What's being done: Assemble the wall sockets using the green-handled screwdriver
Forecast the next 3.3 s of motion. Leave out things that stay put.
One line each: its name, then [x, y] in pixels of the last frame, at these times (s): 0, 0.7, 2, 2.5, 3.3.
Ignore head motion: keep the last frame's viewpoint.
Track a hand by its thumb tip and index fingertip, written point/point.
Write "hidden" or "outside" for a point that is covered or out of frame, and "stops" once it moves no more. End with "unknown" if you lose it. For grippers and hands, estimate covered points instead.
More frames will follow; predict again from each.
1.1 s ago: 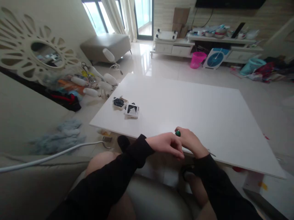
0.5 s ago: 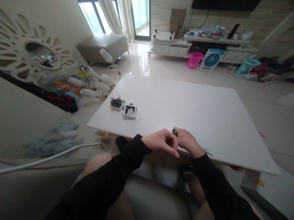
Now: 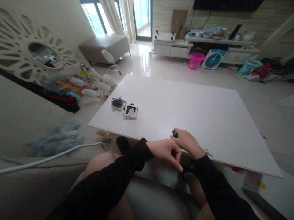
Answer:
left hand: [183, 176]/[176, 166] [187, 150]/[181, 156] [185, 151]/[180, 153] [180, 150]/[184, 152] [176, 150]/[177, 154]

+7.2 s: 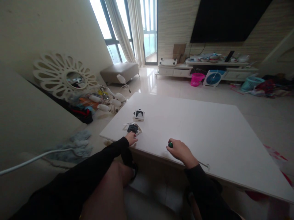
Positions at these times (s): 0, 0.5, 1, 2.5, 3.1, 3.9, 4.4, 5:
green-handled screwdriver: [170, 144] [173, 145] [178, 151] [175, 139] [180, 135] [174, 138] [167, 139] [179, 139]
black socket module with white face: [133, 128] [153, 133] [164, 136] [164, 140] [164, 135] [166, 138] [165, 136] [174, 129]
white square socket frame: [131, 127] [151, 132] [163, 134] hidden [162, 133] [164, 135] [163, 133] [160, 123]
beige socket back box: [135, 131] [155, 137] [166, 141] [165, 143] [166, 137] [165, 142] [162, 142] [166, 139]
left hand: [136, 140]/[136, 139] [155, 147]/[156, 146] [161, 150]/[164, 150] [167, 137]/[167, 137] [171, 156]/[170, 155] [160, 137]/[165, 138] [160, 135]/[164, 137] [154, 122]/[157, 120]
right hand: [168, 146]/[169, 146] [171, 148]/[172, 148] [176, 154]/[176, 154] [170, 138]/[171, 140] [177, 136]/[176, 137] [171, 140]/[171, 140] [165, 140]/[166, 138] [175, 129]/[177, 131]

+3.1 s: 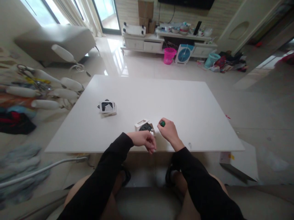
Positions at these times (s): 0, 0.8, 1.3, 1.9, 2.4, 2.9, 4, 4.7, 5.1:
green-handled screwdriver: [163, 123] [156, 128] [150, 130] [163, 129] [162, 134] hidden [173, 125] [175, 123] [172, 124]
black socket module with white face: [145, 127] [148, 130] [146, 128] [154, 119] [164, 121] hidden [166, 127] [167, 131] [167, 131]
white square socket frame: [142, 125] [145, 127] [143, 125] [137, 114] [143, 122] [141, 124] [140, 126] [162, 122] [164, 126]
beige socket back box: [148, 130] [148, 135] [145, 135] [148, 132] stops
left hand: [157, 152]/[155, 150] [141, 130]/[147, 130] [141, 129]/[146, 128] [129, 115]/[133, 111] [138, 120]/[140, 119] [136, 120]/[138, 119] [137, 122]/[140, 120] [145, 127]/[147, 124] [149, 142]/[146, 131]
right hand: [159, 125]/[159, 126] [153, 130]/[154, 130] [147, 132]/[148, 129] [156, 119]/[159, 120] [169, 120]/[167, 123] unknown

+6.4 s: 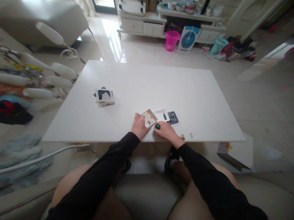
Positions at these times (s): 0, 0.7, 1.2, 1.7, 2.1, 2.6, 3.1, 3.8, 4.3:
beige socket back box: [149, 119] [149, 117] [149, 117] [138, 117] [140, 125] [145, 126] [146, 126] stops
left hand: [149, 126]/[146, 120] [148, 122]/[147, 117] [150, 122]/[147, 116] [138, 125]/[134, 114] [132, 134]/[138, 120] [138, 136]/[143, 121] [140, 136]/[144, 121] [143, 136]/[146, 117] [142, 137]/[145, 121]

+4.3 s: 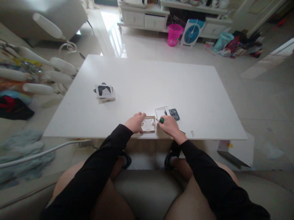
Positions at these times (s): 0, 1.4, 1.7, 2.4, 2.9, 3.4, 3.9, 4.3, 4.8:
green-handled screwdriver: [162, 120] [160, 121] [174, 112] [176, 115] [178, 115] [177, 112] [178, 122] [169, 126] [166, 126]
black socket module with white face: [174, 114] [174, 114] [171, 115] [173, 118] [175, 118] [173, 115] [167, 110] [162, 111] [158, 110]
beige socket back box: [148, 124] [150, 127] [144, 120] [144, 127] [142, 124] [148, 124] [152, 123] stops
left hand: [142, 134]/[146, 118] [152, 118]/[152, 114] [138, 113]/[140, 110] [136, 122]/[140, 118] [135, 121]/[139, 118] [141, 119]/[144, 116] [145, 121]/[147, 113] [154, 117]/[155, 109] [156, 112]/[151, 110]
right hand: [161, 122]/[160, 124] [155, 121]/[158, 125] [170, 114]/[170, 111] [176, 119]/[175, 116] [178, 118]/[178, 115] [175, 115]/[176, 111] [169, 110]/[169, 107] [166, 113]/[166, 111] [162, 110]/[163, 112]

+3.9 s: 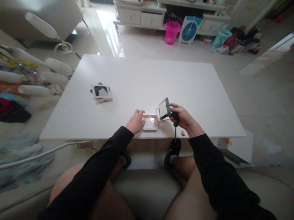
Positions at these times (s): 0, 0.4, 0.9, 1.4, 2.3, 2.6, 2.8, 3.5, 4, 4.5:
green-handled screwdriver: [176, 121] [167, 125] [164, 125] [166, 122] [166, 123] [166, 123] [166, 122] [164, 116] [169, 113] [168, 112]
black socket module with white face: [164, 109] [160, 110] [156, 110] [154, 110] [154, 111] [153, 111] [151, 114] [151, 120] stops
left hand: [143, 120]/[145, 113] [152, 116]/[152, 109] [154, 111]/[149, 109] [153, 111]/[147, 109] [153, 111]/[148, 110] [149, 112]/[147, 107] [150, 117]/[146, 108] [149, 130]/[148, 116] stops
right hand: [167, 109]/[167, 106] [164, 112]/[164, 110] [160, 109]/[161, 111] [162, 108]/[165, 109] [163, 109]/[165, 110] [160, 111]/[163, 110] [158, 113]/[160, 112] [158, 118]/[158, 118] [163, 114]/[162, 115] [162, 113]/[162, 115]

